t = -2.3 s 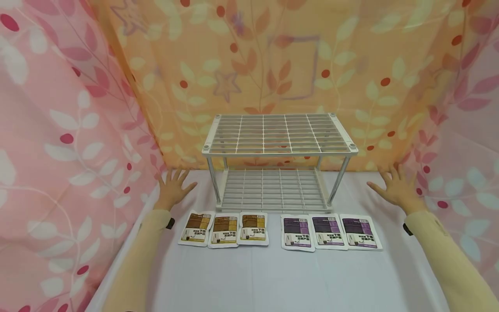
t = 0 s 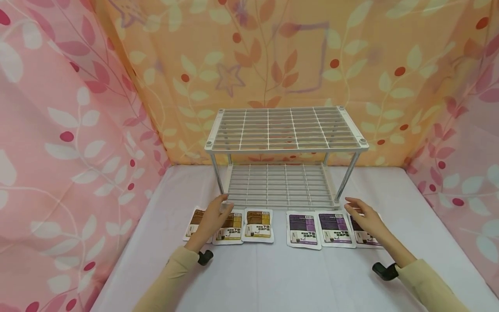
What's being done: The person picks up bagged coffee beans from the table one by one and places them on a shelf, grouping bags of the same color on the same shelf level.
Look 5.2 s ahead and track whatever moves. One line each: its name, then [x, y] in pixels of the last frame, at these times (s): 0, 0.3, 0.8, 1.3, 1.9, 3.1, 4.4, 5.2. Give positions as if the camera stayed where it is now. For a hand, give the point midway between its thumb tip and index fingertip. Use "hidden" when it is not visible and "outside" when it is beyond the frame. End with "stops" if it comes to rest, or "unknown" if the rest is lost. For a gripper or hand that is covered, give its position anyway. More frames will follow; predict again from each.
purple and white coffee bag: [303, 230] [303, 230] [303, 230] [303, 230] [303, 230] [303, 229] [299, 215] [289, 205]
left hand: [229, 200] [240, 204] [256, 210] [275, 218] [286, 222] [295, 230] [284, 221] [278, 216]
right hand: [347, 203] [339, 208] [329, 215] [323, 219] [320, 221] [313, 228] [307, 222] [297, 216]

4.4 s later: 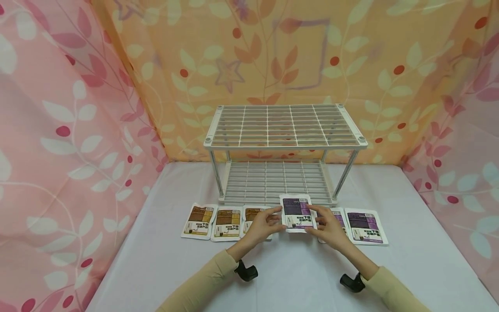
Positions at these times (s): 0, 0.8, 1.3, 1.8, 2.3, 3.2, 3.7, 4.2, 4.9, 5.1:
purple and white coffee bag: [297, 212] [288, 203] [282, 196] [275, 192] [271, 188] [262, 179] [254, 173] [246, 163] [237, 148] [236, 146]
left hand: [283, 218] [277, 213] [271, 208] [263, 205] [258, 201] [249, 194] [245, 191] [235, 184] [226, 169] [223, 164]
right hand: [306, 219] [296, 214] [290, 208] [283, 205] [280, 201] [273, 195] [266, 190] [257, 182] [248, 168] [245, 165]

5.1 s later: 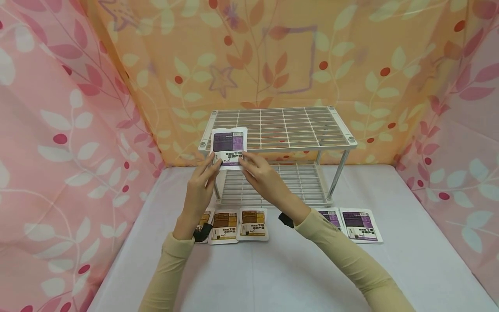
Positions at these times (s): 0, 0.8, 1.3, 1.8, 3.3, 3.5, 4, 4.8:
purple and white coffee bag: [229, 148] [224, 140] [225, 138] stops
left hand: [217, 167] [211, 154] [215, 151] [215, 149] [239, 169] [244, 172] [255, 181] [281, 202]
right hand: [239, 167] [232, 156] [232, 151] [232, 151] [264, 169] [271, 174] [284, 184] [306, 199]

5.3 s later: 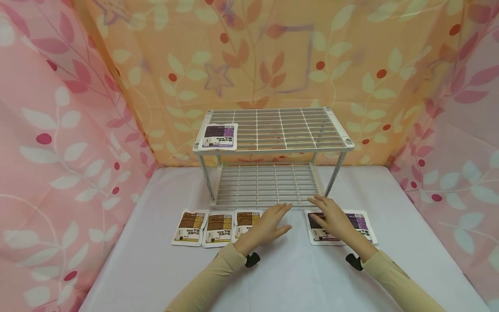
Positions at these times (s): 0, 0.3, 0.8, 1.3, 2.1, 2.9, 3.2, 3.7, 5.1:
purple and white coffee bag: [324, 228] [324, 228] [324, 228] [324, 228] [320, 226] [312, 224] [310, 222] [303, 216] [283, 204]
left hand: [291, 216] [296, 219] [303, 222] [310, 228] [314, 230] [307, 229] [304, 227] [296, 222] [274, 213]
right hand: [310, 208] [314, 209] [327, 215] [332, 220] [330, 223] [323, 225] [320, 223] [314, 218] [295, 208]

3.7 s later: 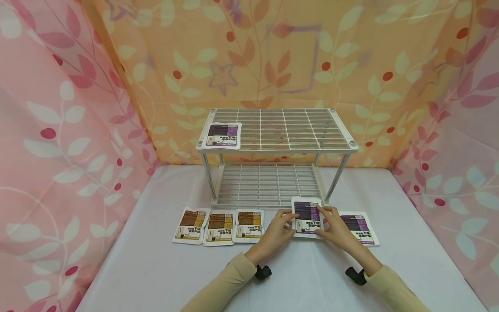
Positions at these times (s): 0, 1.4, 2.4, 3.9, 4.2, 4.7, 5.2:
purple and white coffee bag: [306, 217] [286, 203] [280, 191] [278, 169] [278, 165] [278, 158] [277, 149]
left hand: [297, 223] [276, 213] [269, 205] [265, 187] [266, 187] [266, 182] [265, 172]
right hand: [316, 219] [297, 209] [290, 203] [288, 187] [287, 186] [286, 181] [285, 172]

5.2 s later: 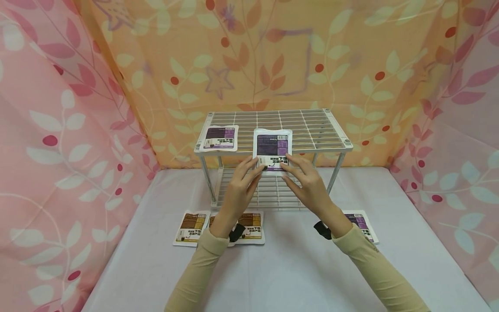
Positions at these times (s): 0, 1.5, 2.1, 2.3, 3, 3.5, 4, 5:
purple and white coffee bag: [272, 150] [270, 139] stops
left hand: [262, 172] [261, 155] [262, 153] [262, 152] [268, 159] [275, 168] [287, 183] [309, 207]
right hand: [282, 172] [280, 153] [279, 151] [279, 151] [282, 155] [297, 161] [314, 170] [342, 187]

